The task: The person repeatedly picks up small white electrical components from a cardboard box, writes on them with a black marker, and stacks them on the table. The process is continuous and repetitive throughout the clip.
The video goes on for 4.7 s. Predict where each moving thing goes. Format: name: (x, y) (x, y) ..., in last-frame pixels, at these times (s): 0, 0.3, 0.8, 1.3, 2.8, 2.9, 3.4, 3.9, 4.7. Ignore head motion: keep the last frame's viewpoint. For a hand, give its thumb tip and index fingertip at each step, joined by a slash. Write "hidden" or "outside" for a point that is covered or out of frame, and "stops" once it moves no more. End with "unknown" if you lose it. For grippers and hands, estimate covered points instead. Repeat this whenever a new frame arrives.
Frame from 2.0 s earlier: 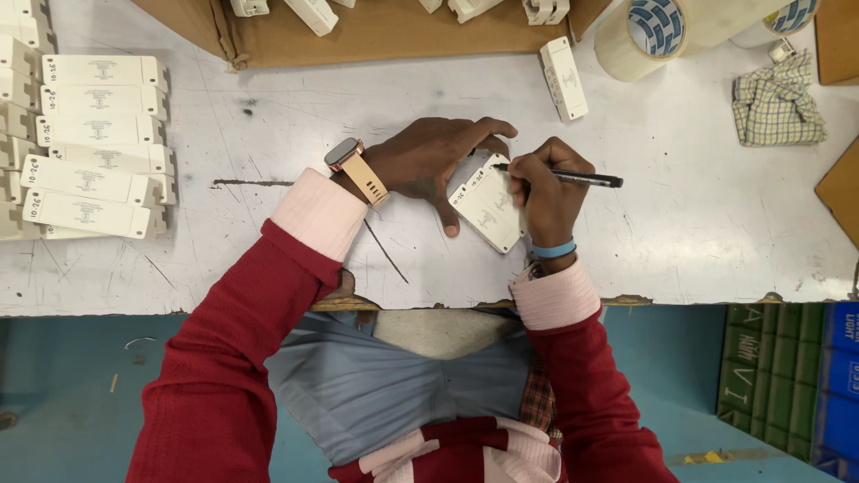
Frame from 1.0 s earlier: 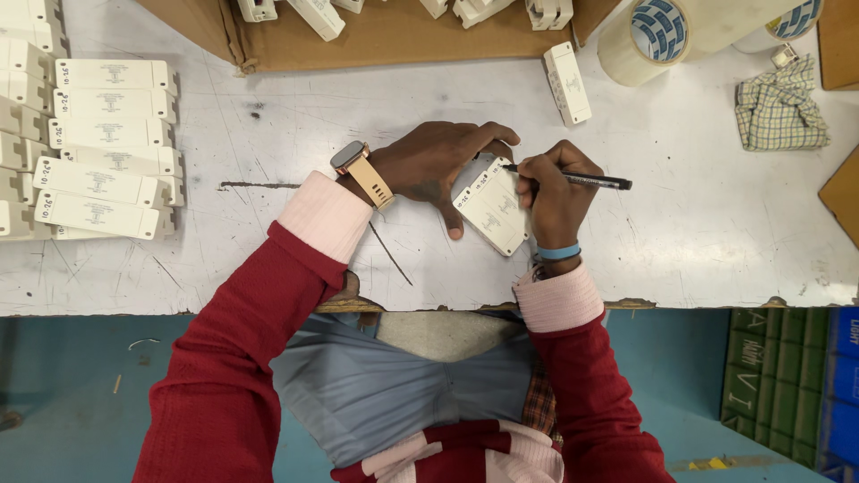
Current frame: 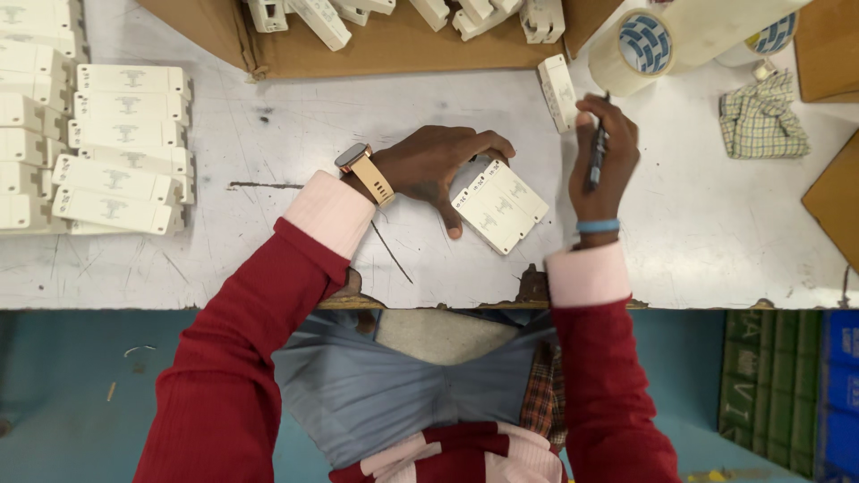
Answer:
black marker: (597, 145) (633, 184) (648, 242) (601, 241) (583, 243) (571, 244) (617, 245) (555, 183) (552, 191)
bunch of three white components: (501, 207) (498, 196) (387, 187) hidden (104, 129) stops
white rectangular component: (558, 93) (567, 150) (607, 224) (567, 239) (523, 234) (512, 235) (504, 204) (486, 195) (495, 196)
left hand: (451, 238)/(507, 156) (461, 231)/(499, 147) (383, 245)/(340, 135) unknown
right hand: (580, 120)/(583, 111) (587, 158)/(599, 151) (613, 219)/(629, 210) (566, 221)/(578, 211) (533, 225)/(549, 215) (530, 227)/(543, 217) (569, 197)/(554, 195) (505, 179)/(509, 192) (503, 183)/(506, 194)

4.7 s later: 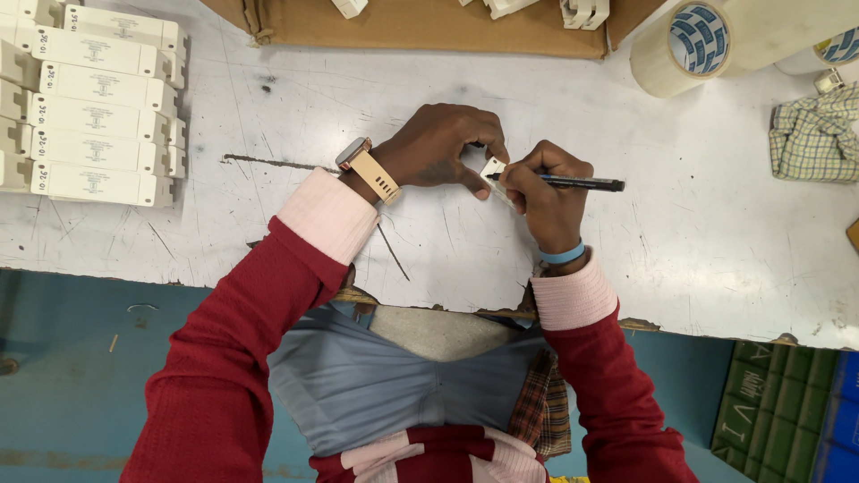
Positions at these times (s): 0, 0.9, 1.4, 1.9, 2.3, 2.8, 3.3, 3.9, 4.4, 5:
black marker: (566, 181) (568, 178) (568, 176) (574, 177) (574, 175) (617, 152) (600, 134) (596, 147) (582, 145) (561, 139)
white rectangular component: (502, 184) (503, 183) (503, 183) (503, 184) (503, 182) (478, 142) outside outside (71, 8) (71, 8)
left hand: (483, 198)/(497, 160) (483, 200)/(496, 163) (481, 200)/(496, 163) (482, 200)/(497, 163) (483, 199)/(499, 163) (448, 142)/(461, 99) outside outside outside (476, 160)/(493, 114)
right hand: (515, 169)/(516, 181) (517, 167)/(521, 181) (520, 162)/(520, 177) (525, 159)/(526, 174) (525, 158)/(528, 175) (588, 110)/(598, 109) (578, 84)/(576, 86) (574, 96)/(571, 98) (574, 92)/(551, 100) (534, 112)/(532, 92)

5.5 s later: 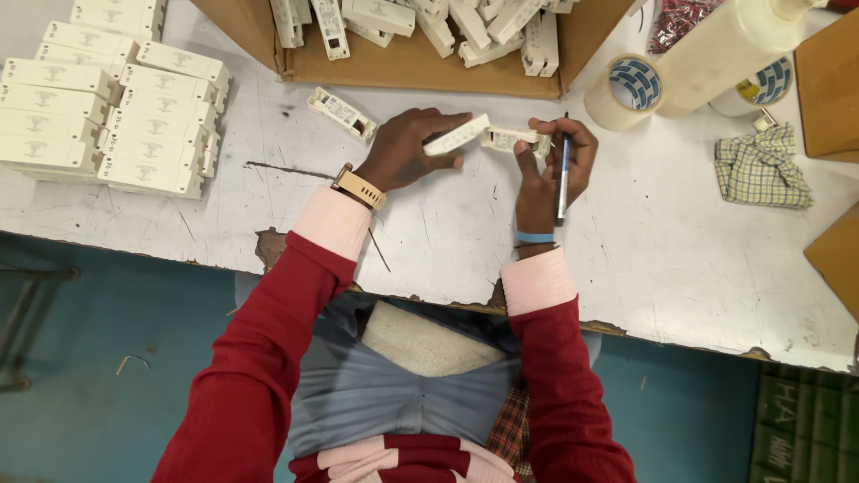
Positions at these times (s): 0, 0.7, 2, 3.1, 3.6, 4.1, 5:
black marker: (562, 172) (519, 155) (538, 154) (535, 146) (545, 149) (540, 149) (499, 173)
bunch of three white components: (459, 136) (476, 151) (475, 160) (477, 162) (475, 163) (478, 165) (461, 175)
left hand: (457, 166)/(466, 117) (451, 174)/(459, 111) (438, 201)/(474, 96) (446, 207)/(476, 124) (434, 183)/(455, 103) (440, 200)/(469, 98) (435, 210)/(468, 137)
right hand: (517, 148)/(562, 125) (476, 157)/(507, 114) (500, 147)/(521, 108) (546, 118)/(525, 108) (560, 120)/(535, 111) (552, 118)/(526, 110) (469, 149)/(461, 153)

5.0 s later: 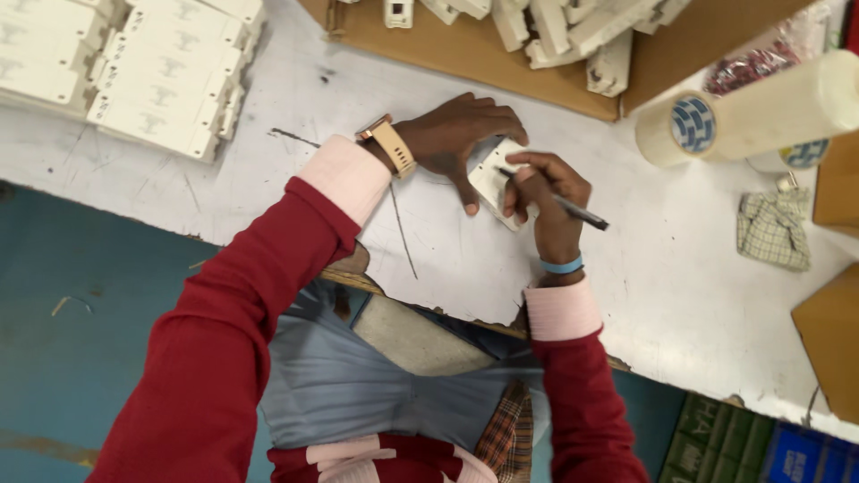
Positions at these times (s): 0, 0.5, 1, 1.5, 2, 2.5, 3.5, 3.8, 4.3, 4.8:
black marker: (557, 200) (546, 202) (542, 200) (545, 199) (549, 199) (548, 196) (565, 182) stops
right hand: (533, 166)/(517, 166) (512, 186)/(506, 191) (507, 184)/(502, 193) (509, 184)/(505, 193) (511, 183)/(509, 192) (512, 179)/(509, 190) (534, 163)/(531, 177) stops

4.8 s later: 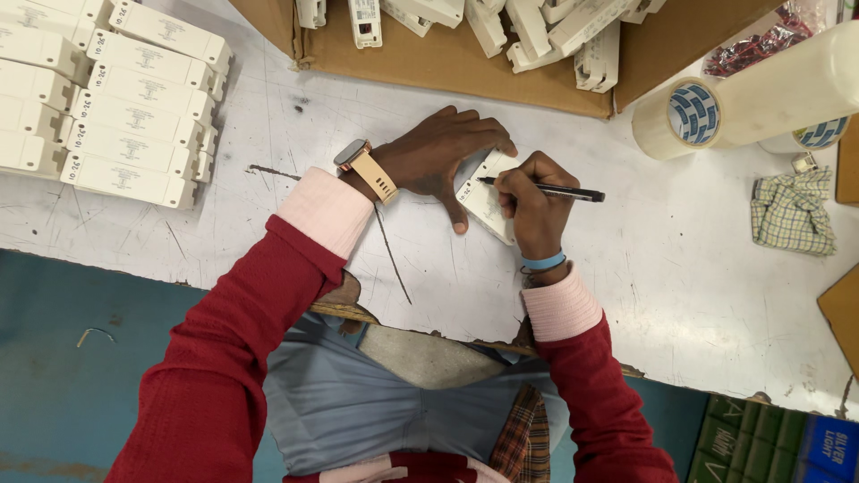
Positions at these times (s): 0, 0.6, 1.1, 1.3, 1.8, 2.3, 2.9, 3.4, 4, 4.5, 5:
black marker: (548, 189) (551, 186) (551, 187) (553, 189) (554, 186) (575, 153) (566, 164) (569, 162) stops
right hand: (513, 174)/(513, 188) (516, 169)/(515, 185) (515, 169)/(515, 184) (518, 168)/(517, 184) (516, 170)/(515, 184) (534, 143)/(532, 159) (529, 148)/(530, 163) (530, 147)/(533, 163) (533, 145)/(535, 160) stops

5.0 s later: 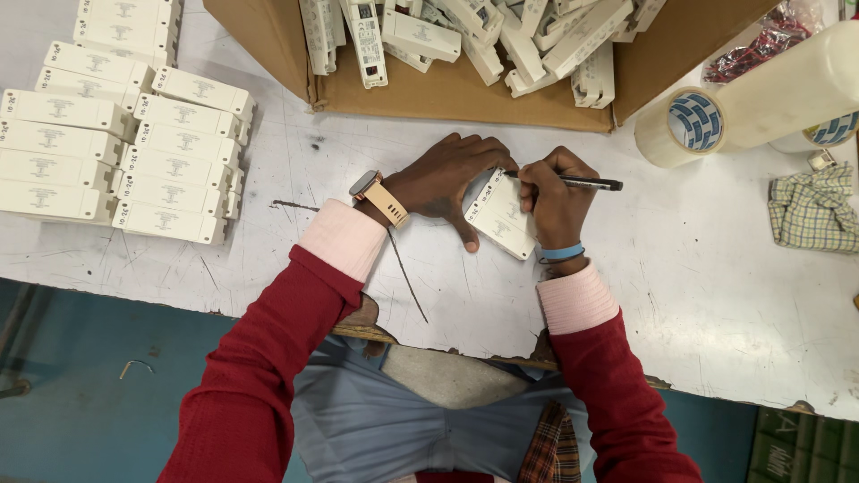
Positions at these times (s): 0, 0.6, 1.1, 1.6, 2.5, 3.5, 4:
black marker: (569, 181) (614, 156) (603, 132) (591, 125) (588, 127) (586, 144) (533, 172)
bunch of three white components: (503, 215) (492, 195) (104, 172) (112, 172) (100, 184) stops
white rectangular component: hidden hidden hidden hidden hidden (494, 124) (480, 155)
white rectangular component: hidden hidden hidden hidden hidden (506, 157) (481, 174)
left hand: (467, 259)/(512, 170) (471, 235)/(487, 148) (161, 224)/(35, 104) (155, 239)/(97, 100) (374, 53)/outside (471, 147)/(464, 112) outside
right hand: (532, 165)/(534, 181) (591, 124)/(594, 127) (581, 102)/(585, 103) (569, 95)/(572, 100) (570, 95)/(568, 97) (560, 118)/(540, 97) (480, 193)/(493, 142)

